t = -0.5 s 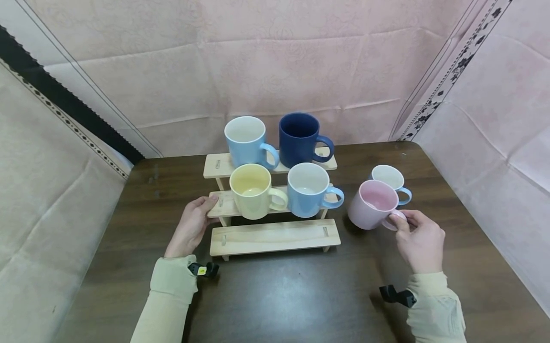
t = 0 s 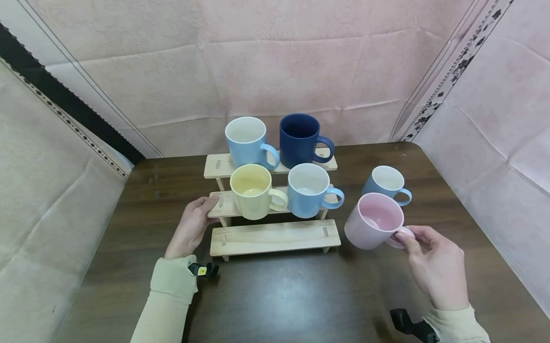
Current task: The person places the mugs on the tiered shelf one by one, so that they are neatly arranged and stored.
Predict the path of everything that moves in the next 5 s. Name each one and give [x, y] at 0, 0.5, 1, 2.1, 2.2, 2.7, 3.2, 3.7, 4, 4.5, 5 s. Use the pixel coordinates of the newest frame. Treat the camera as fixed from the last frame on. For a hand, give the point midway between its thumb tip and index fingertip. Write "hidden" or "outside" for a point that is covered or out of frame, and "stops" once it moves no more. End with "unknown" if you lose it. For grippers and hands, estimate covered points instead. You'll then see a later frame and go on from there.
pink mug: [374, 221] [336, 237] [286, 242] [258, 238] stops
right hand: [397, 230] [358, 246] [307, 249] [277, 248] [277, 247] [279, 245] [360, 211] [411, 187] [405, 190] [401, 193] [400, 196]

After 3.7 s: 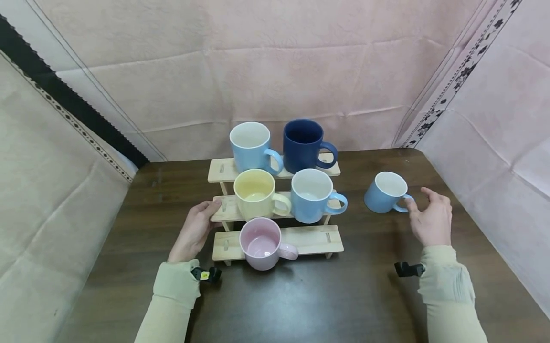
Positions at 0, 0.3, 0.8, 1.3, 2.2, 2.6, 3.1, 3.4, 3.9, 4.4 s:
light blue mug with white interior: [387, 192] [387, 192] [387, 193] [387, 194] [394, 207] [391, 220] [358, 236] [337, 239] [319, 238] [318, 241]
right hand: [414, 193] [408, 195] [404, 199] [403, 202] [416, 217] [414, 232] [383, 244] [360, 246] [340, 244] [337, 246]

